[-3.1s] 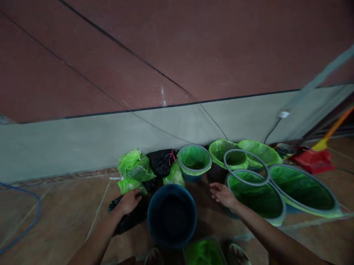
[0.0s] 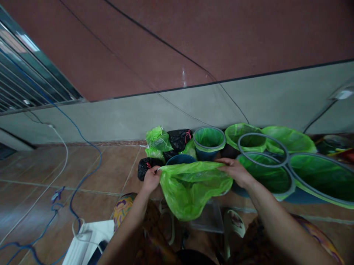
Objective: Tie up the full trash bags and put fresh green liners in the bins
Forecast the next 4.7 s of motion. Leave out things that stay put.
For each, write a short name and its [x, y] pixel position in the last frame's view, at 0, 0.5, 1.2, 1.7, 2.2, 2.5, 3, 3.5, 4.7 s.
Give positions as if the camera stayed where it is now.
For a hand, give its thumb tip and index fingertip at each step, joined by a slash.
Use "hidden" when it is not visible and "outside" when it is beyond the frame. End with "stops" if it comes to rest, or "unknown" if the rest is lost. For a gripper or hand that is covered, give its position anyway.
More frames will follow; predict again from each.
green bin liner: [192, 187] [200, 182] [197, 179] [190, 167] [181, 166] [192, 170] [189, 172] [188, 166] [194, 164]
left hand: [161, 171]/[164, 174] [182, 172]/[185, 166] [172, 161]/[179, 158] [147, 157]/[148, 156] [197, 165]/[201, 162] [180, 168]/[185, 162] [154, 163]/[155, 160] stops
right hand: [216, 169]/[214, 163] [208, 173]/[203, 161] [212, 163]/[211, 162] [225, 158]/[221, 154] [198, 170]/[197, 154] [211, 163]/[203, 154] [223, 158]/[216, 150] [218, 162]/[220, 149] [230, 157]/[224, 147]

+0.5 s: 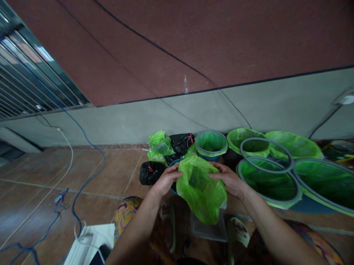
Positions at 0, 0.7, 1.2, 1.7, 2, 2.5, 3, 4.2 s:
green bin liner: [200, 186] [197, 183] [191, 171] [182, 170] [193, 174] [190, 176] [189, 170] [195, 168]
left hand: [183, 176]/[186, 170] [173, 165]/[180, 162] [149, 161]/[150, 159] [198, 169]/[202, 166] [181, 172]/[186, 166] [155, 167]/[157, 164] stops
right hand: [208, 177]/[204, 165] [213, 167]/[212, 166] [226, 163]/[222, 159] [199, 174]/[198, 158] [212, 167]/[204, 159] [225, 162]/[218, 155] [219, 166]/[221, 153] [231, 162]/[225, 151]

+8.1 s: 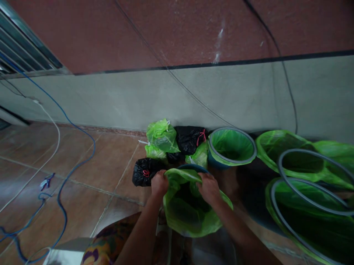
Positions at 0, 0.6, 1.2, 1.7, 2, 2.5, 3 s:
green bin liner: [194, 204] [196, 205] [195, 202] [194, 200] stops
left hand: [165, 177]/[167, 171] [185, 179]/[185, 176] [182, 170]/[184, 171] [185, 166]/[183, 170] [183, 165]/[182, 167] [180, 163]/[181, 164] [173, 172]/[173, 174]
right hand: [199, 183]/[198, 177] [201, 181]/[201, 182] [202, 175]/[204, 174] unknown

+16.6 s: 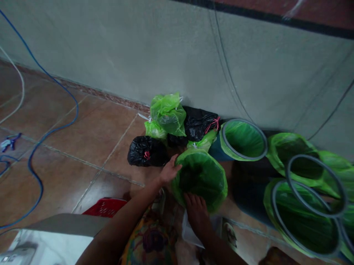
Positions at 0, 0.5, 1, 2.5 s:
green bin liner: [199, 182] [198, 181] [197, 184] [210, 188]
gray plastic bin ring: [316, 185] [316, 185] [316, 185] [341, 190]
left hand: [179, 164]/[178, 156] [190, 157]/[188, 144] [194, 157]/[193, 153] [205, 216]/[206, 200]
right hand: [190, 205]/[183, 195] [212, 165]/[214, 153] [204, 157]/[203, 155] [331, 202]/[339, 207]

